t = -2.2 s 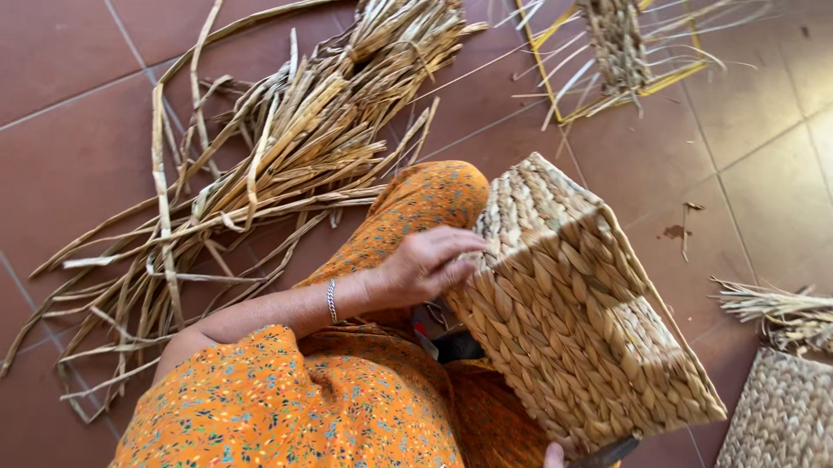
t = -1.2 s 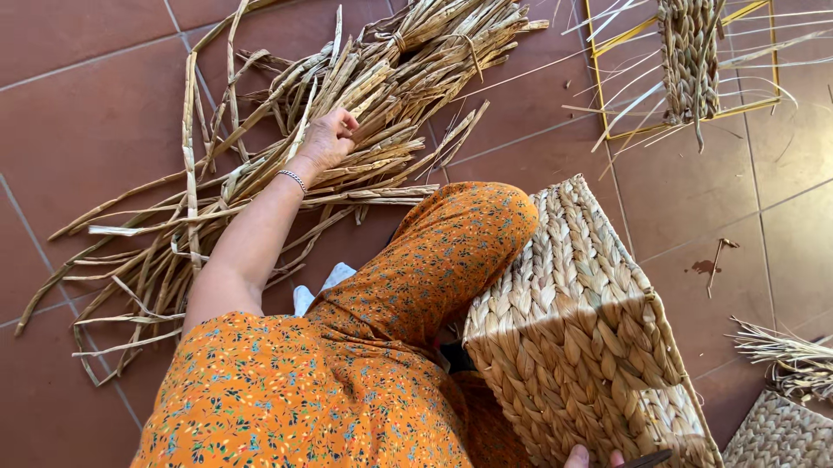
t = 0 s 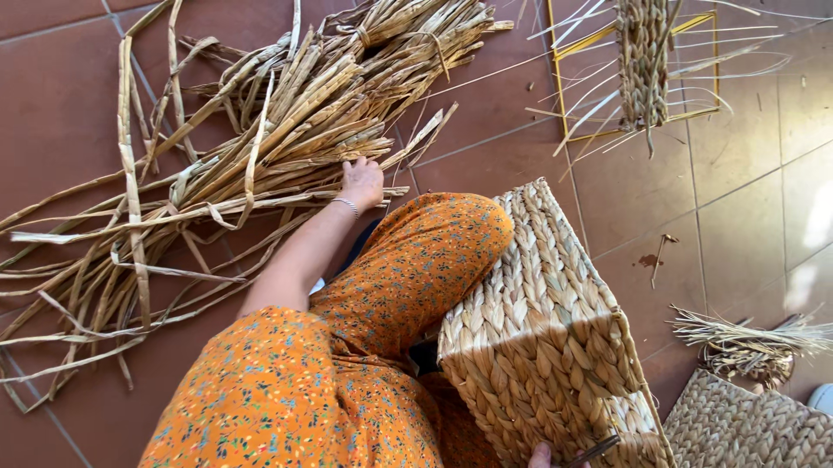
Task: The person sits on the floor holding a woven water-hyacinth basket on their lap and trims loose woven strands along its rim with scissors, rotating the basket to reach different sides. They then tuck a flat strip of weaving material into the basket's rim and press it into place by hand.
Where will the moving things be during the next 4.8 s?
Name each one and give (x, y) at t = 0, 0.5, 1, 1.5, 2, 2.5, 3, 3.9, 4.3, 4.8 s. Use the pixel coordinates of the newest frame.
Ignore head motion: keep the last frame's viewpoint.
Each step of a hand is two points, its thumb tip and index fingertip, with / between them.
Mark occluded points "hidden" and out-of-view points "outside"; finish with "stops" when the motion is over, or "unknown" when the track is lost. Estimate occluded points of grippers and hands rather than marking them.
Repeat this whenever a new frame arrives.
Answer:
woven water-hyacinth basket: (549, 331) (593, 435) stops
black metal scissors: (592, 451) (560, 417) (322, 245) (275, 214) (283, 220) (297, 223) (360, 301) outside outside outside
flat water-hyacinth strip: (406, 151) (441, 111) (302, 11) (134, 109) (154, 159) (154, 167) (215, 188) (521, 433) (493, 405) (515, 455)
left hand: (381, 181)/(377, 173) (380, 152)/(382, 143) (304, 106)/(302, 96) (230, 150)/(223, 146) (228, 170)/(222, 165) (238, 184)/(226, 178) (286, 254)/(298, 233) (461, 460)/(479, 459) (457, 420)/(464, 423) (492, 467)/(489, 461)
right hand: (585, 424)/(553, 383) (558, 453)/(532, 377) (363, 225)/(291, 233) (322, 189)/(252, 203) (303, 205)/(265, 220) (319, 204)/(270, 208) (310, 308)/(328, 265) outside outside outside

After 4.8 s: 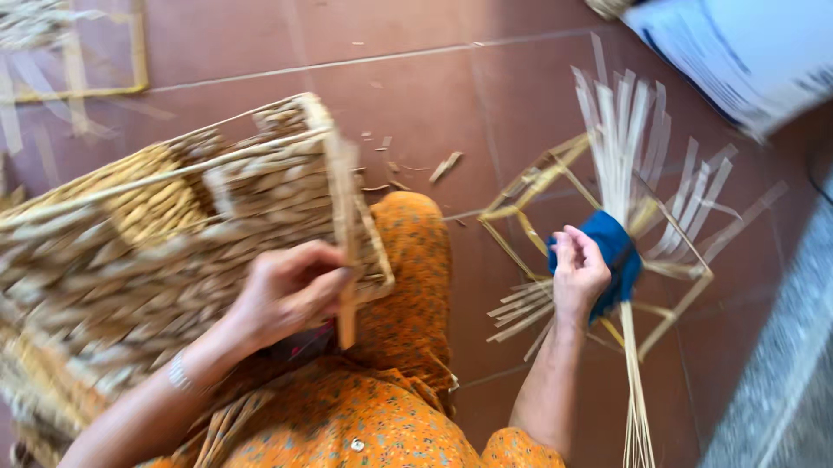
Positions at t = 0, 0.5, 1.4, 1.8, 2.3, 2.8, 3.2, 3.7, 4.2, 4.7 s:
flat water-hyacinth strip: (345, 241) (321, 225) (267, 234) (275, 234) (284, 241) (276, 274) (272, 270) (286, 214) (447, 152) (371, 227)
flat water-hyacinth strip: hidden hidden hidden hidden hidden hidden hidden hidden (191, 291) (211, 307)
left hand: (340, 276)/(348, 271) (317, 266)/(328, 259) (276, 254)/(274, 245) (284, 252)/(283, 252) (276, 255)/(276, 249) (267, 260)/(277, 263) (267, 258)/(270, 254) (206, 270)/(204, 266) (179, 300)/(178, 278) (240, 277)/(244, 254)
right hand: (563, 236)/(569, 229) (328, 236)/(329, 236) (270, 236)/(253, 235) (275, 235)/(263, 233) (302, 234)/(295, 235) (297, 249)/(284, 253) (274, 257)/(266, 250) (354, 172)/(344, 169) (478, 151)/(469, 131) (409, 223)/(399, 205)

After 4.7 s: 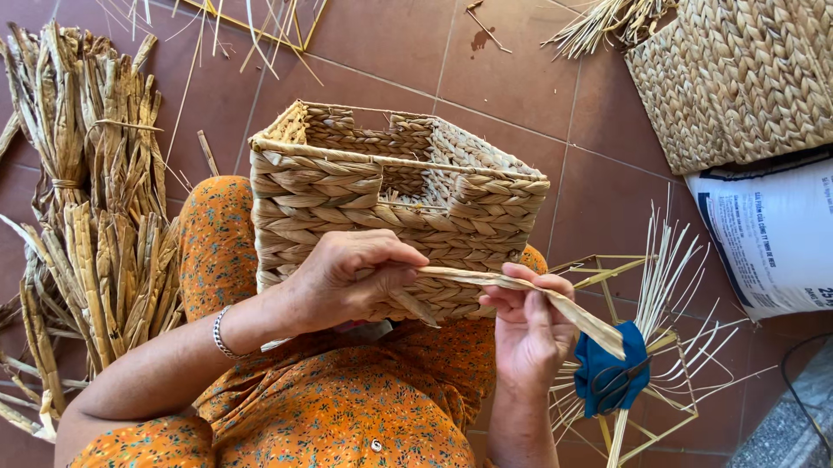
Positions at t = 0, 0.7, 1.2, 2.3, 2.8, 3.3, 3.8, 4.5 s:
woven water-hyacinth basket: (393, 208) (406, 217) (399, 229) (411, 227) (411, 226) (405, 227) (406, 227) (411, 223)
flat water-hyacinth strip: (527, 286) (457, 247) (477, 258) (468, 255) (464, 248) (500, 277) (485, 280) (466, 241)
flat water-hyacinth strip: (384, 294) (423, 326) stops
left hand: (416, 281)/(425, 263) (387, 184)/(371, 149) (408, 250)/(408, 211) (461, 223)/(455, 249) (454, 246)/(457, 254) (443, 238)/(437, 246) (447, 252)/(444, 253) (453, 262)/(457, 247)
right hand: (539, 292)/(539, 275) (463, 254)/(473, 245) (487, 263)/(490, 260) (470, 276)/(470, 248) (473, 253)/(481, 248) (535, 302)/(541, 284) (514, 310)/(520, 317) (475, 221)/(482, 241)

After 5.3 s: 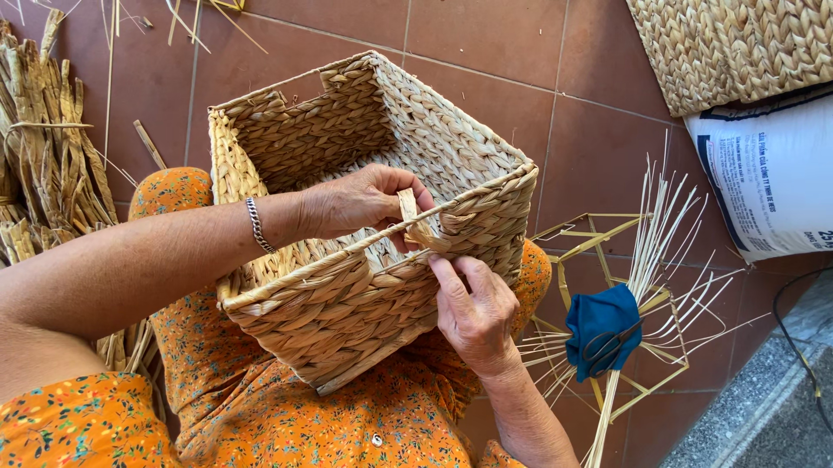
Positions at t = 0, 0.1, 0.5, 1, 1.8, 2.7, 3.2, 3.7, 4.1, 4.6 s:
flat water-hyacinth strip: (414, 218) (414, 218) (416, 218) (418, 234) (439, 315) (423, 332) (421, 245) (399, 216) (401, 199) (406, 226)
left hand: (424, 205)/(430, 215) (424, 207)/(432, 216) (425, 221)/(435, 218) (423, 235)/(434, 232) (412, 261)/(412, 254) (419, 271)/(417, 256) (415, 222)/(419, 245) (399, 187)/(400, 143) (379, 173)/(376, 164) (418, 238)/(422, 236)
right hand: (449, 276)/(436, 255) (446, 276)/(433, 254) (443, 277)/(431, 254) (435, 261)/(448, 268) (538, 358)/(504, 370) (417, 329)/(426, 319) (445, 260)/(451, 244) (443, 277)/(428, 254) (439, 284)/(424, 258) (441, 290)/(427, 263)

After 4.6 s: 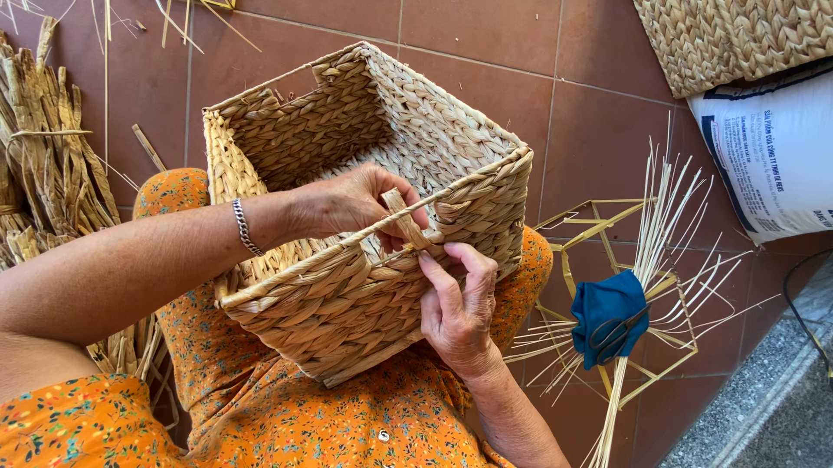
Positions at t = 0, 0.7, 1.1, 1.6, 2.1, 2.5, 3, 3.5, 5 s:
flat water-hyacinth strip: (405, 218) (405, 223) (405, 222) (405, 222) (437, 293) (428, 311) (413, 311) (381, 274) (401, 215)
left hand: (417, 231)/(421, 229) (419, 243)/(422, 242) (415, 243)/(419, 242) (415, 243)/(415, 244) (408, 235)/(421, 238) (405, 213)/(418, 240) (397, 248)/(393, 254) (385, 237)/(413, 229) (375, 209)/(362, 199)
right hand: (441, 281)/(426, 255) (428, 250)/(434, 246) (427, 258)/(438, 252) (428, 251)/(432, 252) (463, 336)/(470, 343) (507, 286)/(457, 320) (404, 293)/(427, 316) (428, 276)/(419, 258) (419, 278)/(400, 254)

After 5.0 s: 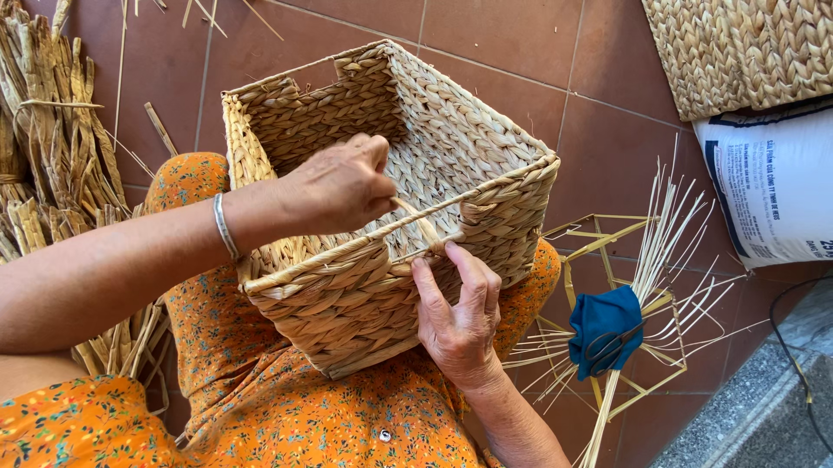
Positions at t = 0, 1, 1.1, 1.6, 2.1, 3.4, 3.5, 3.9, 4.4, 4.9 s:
flat water-hyacinth strip: (416, 218) (432, 234) (432, 234) (426, 251) (410, 315) (421, 214) (425, 214) (398, 236) (401, 233) (408, 242)
left hand: (390, 210)/(377, 199) (420, 255)/(427, 242) (419, 255)/(427, 243) (419, 236)/(439, 223) (386, 337)/(409, 305) (407, 239)/(425, 229) (414, 234)/(434, 230) (394, 227)/(399, 213) (381, 227)/(396, 220) (397, 249)/(402, 241)
right hand: (432, 283)/(419, 259) (433, 281)/(427, 265) (425, 276)/(433, 263) (433, 275)/(440, 280) (414, 358)/(423, 354) (398, 262)/(418, 232) (401, 258)/(414, 230) (402, 284)/(406, 265) (403, 282)/(399, 269) (411, 293)/(396, 271)

